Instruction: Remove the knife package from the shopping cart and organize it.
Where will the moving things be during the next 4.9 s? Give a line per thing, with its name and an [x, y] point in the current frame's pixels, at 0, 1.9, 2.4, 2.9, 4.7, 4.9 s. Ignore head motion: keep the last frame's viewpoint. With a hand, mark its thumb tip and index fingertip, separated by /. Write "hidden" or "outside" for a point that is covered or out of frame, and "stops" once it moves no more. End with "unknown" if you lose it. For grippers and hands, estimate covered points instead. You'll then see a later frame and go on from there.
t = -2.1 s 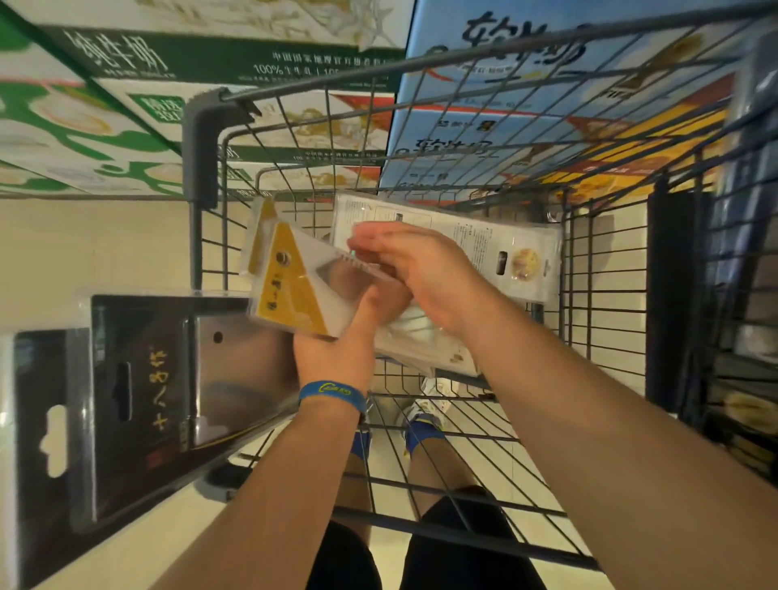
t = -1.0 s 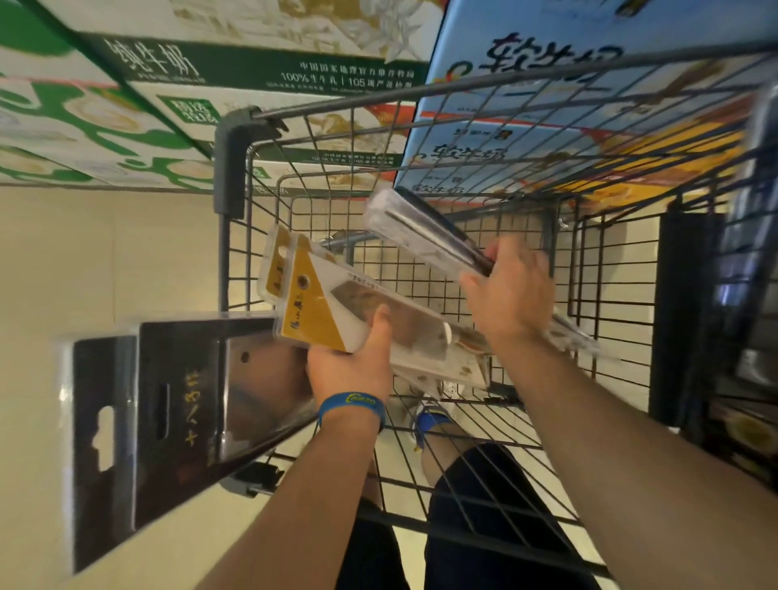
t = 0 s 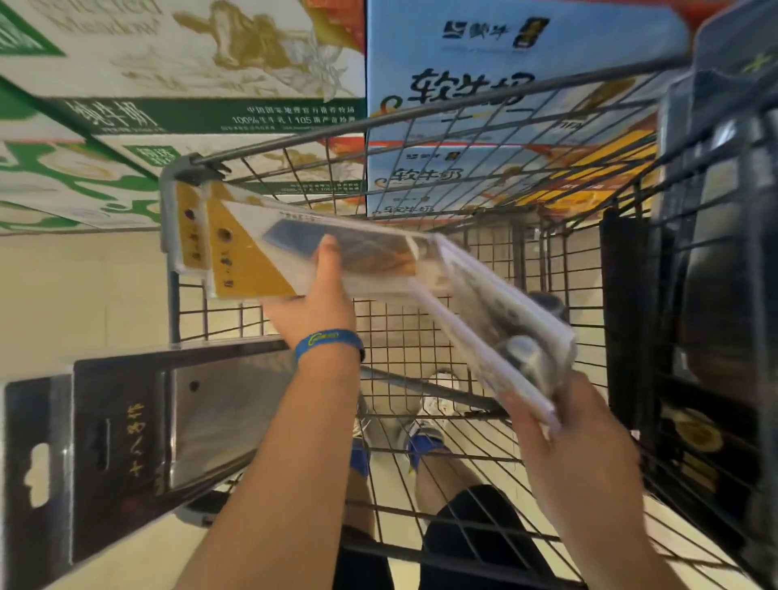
stack of yellow-and-white knife packages: [310, 249] [447, 248] [447, 251] [447, 254] [473, 287] [473, 287]
black cleaver package with gold characters: [511, 310] [474, 316] [458, 329] [457, 323] [443, 336] [405, 375]
steel-handled cleaver package with gold seal: [492, 355] [452, 364] [441, 375] [444, 374] [422, 370] [388, 418]
left hand: [325, 238]/[301, 275] [455, 233]/[463, 280] unknown
right hand: [502, 398]/[527, 392] [494, 400]/[501, 367] [487, 407]/[493, 367] [491, 404]/[493, 366] [467, 411]/[482, 330] [422, 453]/[446, 348]

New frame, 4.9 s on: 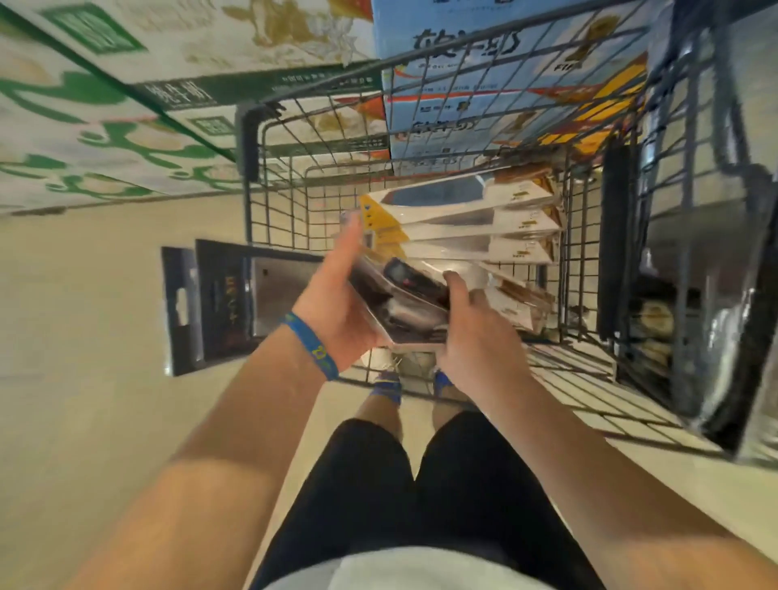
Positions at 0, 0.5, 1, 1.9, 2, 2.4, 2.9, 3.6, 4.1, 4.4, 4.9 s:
black cleaver package with gold characters: [407, 282] [375, 327] [479, 342] [492, 487] [460, 447] [378, 380] [412, 392] [273, 286] [245, 276] [254, 205] [259, 280]
steel-handled cleaver package with gold seal: [395, 314] [372, 353] [439, 304] [403, 365] [384, 405] [384, 405] [438, 325] [475, 269] [445, 250] stops
left hand: [373, 234]/[413, 263] [399, 290]/[384, 278] [510, 349]/[487, 294] [296, 229]/[384, 264] [294, 225]/[390, 264] [326, 271]/[356, 275] [345, 263]/[387, 279] [196, 191]/[242, 200] [301, 284]/[321, 298] [312, 286]/[323, 279] [260, 286]/[223, 303]
right hand: [428, 351]/[447, 270] [402, 392]/[408, 283] [476, 325]/[452, 330] [527, 431]/[507, 379] [528, 431]/[502, 378] [477, 332]/[469, 299] [419, 250]/[407, 286] [428, 286]/[425, 317] [379, 267]/[386, 278] [315, 236]/[315, 228] [286, 289]/[297, 293]

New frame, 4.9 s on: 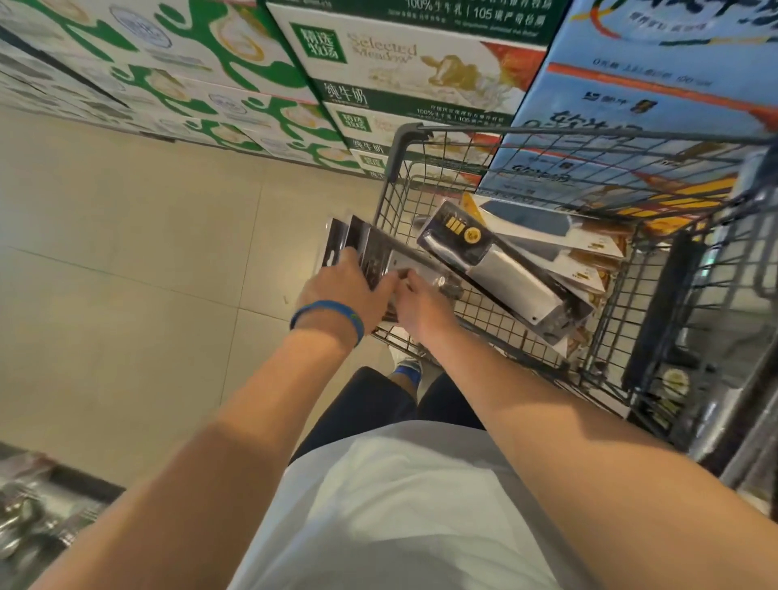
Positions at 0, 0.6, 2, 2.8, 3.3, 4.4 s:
black cleaver package with gold characters: [399, 268] [399, 277] [401, 290] stops
steel-handled cleaver package with gold seal: [504, 274] [498, 270] [505, 284] [587, 317] [772, 284] outside
left hand: [387, 270]/[351, 273] [406, 276]/[402, 255] [421, 332]/[425, 322] [582, 356]/[565, 341] [709, 383]/[720, 344] [674, 411]/[653, 381]
right hand: [394, 276]/[394, 280] [526, 294]/[560, 274] [519, 307]/[536, 314] [677, 354]/[659, 374] outside outside

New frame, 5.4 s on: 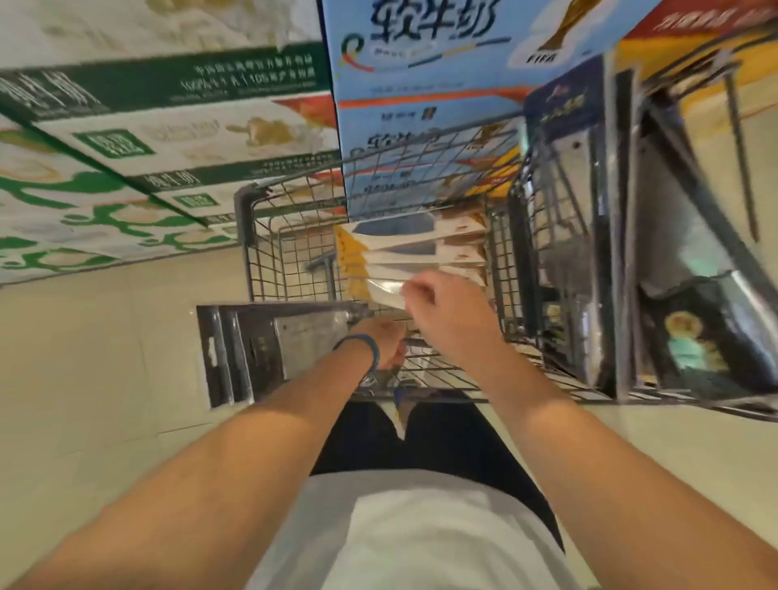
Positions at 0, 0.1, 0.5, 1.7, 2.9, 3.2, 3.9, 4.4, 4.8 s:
stack of yellow-and-white knife packages: [411, 253] [411, 253] [412, 257] [416, 240] [417, 228] [414, 235] stops
left hand: [400, 330]/[404, 341] [393, 323]/[399, 331] [391, 266]/[386, 230] [393, 281]/[399, 239] [398, 255]/[387, 207] [398, 245]/[387, 207] [391, 244]/[386, 206] [381, 257]/[391, 214] [381, 253]/[386, 209]
right hand: [404, 285]/[401, 293] [409, 290]/[408, 299] [432, 309]/[429, 324] [430, 238]/[423, 254] [450, 237]/[429, 253] [430, 270]/[427, 266] [425, 257]/[427, 249] [428, 251]/[428, 259] [425, 255]/[427, 255]

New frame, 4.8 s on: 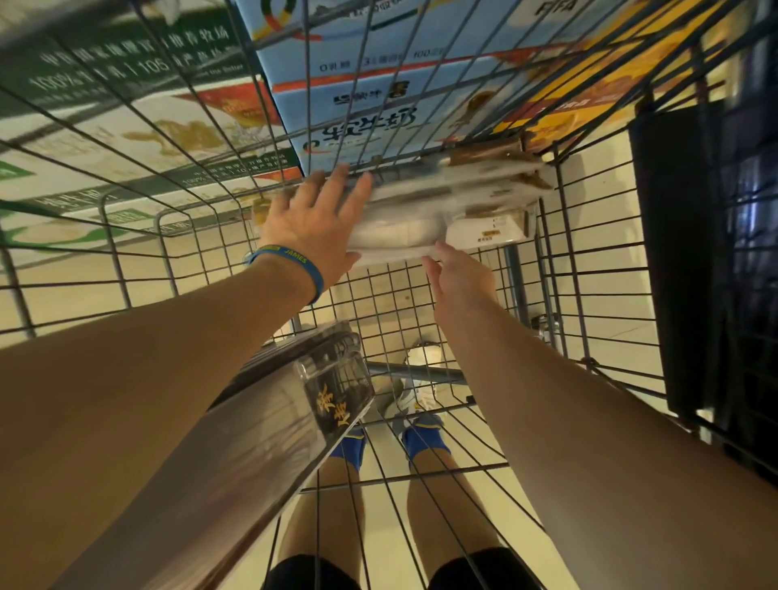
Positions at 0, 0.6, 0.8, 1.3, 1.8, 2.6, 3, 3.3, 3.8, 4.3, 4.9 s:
stack of yellow-and-white knife packages: [407, 209] [403, 229] [408, 228] [412, 253] stops
stack of blue-topped cleaver packages: hidden hidden hidden outside outside outside outside [764, 193] outside hidden hidden
left hand: [358, 249]/[362, 169] [359, 261]/[369, 186] [362, 261]/[370, 182] [334, 309]/[310, 283] [266, 571]/[240, 467] unknown
right hand: [434, 247]/[435, 245] [447, 229]/[444, 249] [456, 225]/[447, 254] [428, 294]/[413, 310] outside unknown

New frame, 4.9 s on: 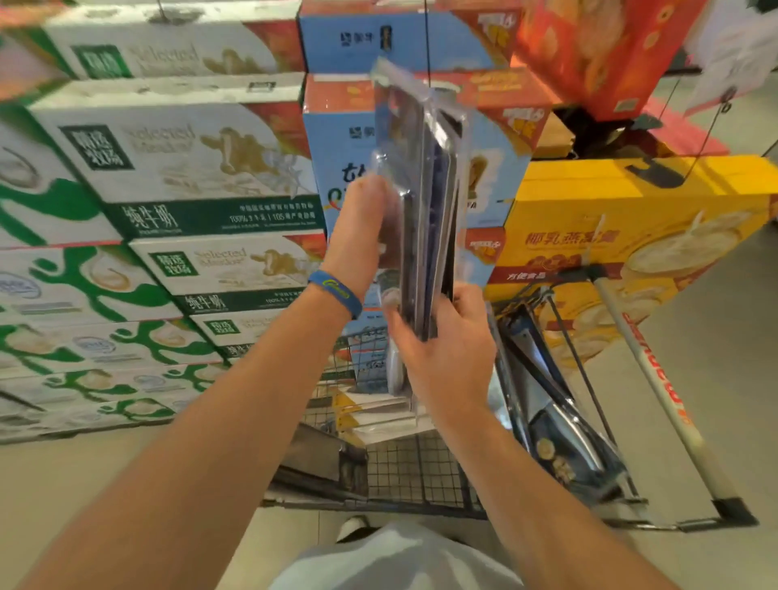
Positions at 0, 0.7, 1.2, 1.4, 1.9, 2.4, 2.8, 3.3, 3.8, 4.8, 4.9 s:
stack of blue-topped cleaver packages: [419, 231] [416, 417] [399, 457] [391, 460] [395, 466] [400, 469] [400, 472] [400, 474] [393, 467] [378, 469] [374, 474]
bunch of dark cleaver packages with gold seals: [508, 383] [508, 383] [508, 383] [508, 383] [508, 383] [488, 387] [488, 394] [483, 397] [491, 379] [436, 253] [395, 303]
left hand: [371, 175]/[394, 215] [403, 351]/[428, 381] [420, 398]/[423, 405] [418, 396]/[417, 403] [400, 424]/[410, 417] [398, 432]/[403, 426] [395, 443]/[399, 433] [403, 437]/[412, 429] [383, 434]/[393, 427] [360, 439]/[362, 432] [354, 440]/[356, 432]
right hand: [392, 315]/[409, 304] [384, 458]/[396, 464] [368, 490]/[395, 464] [364, 504]/[395, 474] [390, 486]/[398, 486] [497, 390]/[519, 371] [498, 383]/[537, 367] [480, 373]/[506, 372] [488, 370]/[499, 385] [413, 302]/[422, 306] [385, 350]/[393, 352]

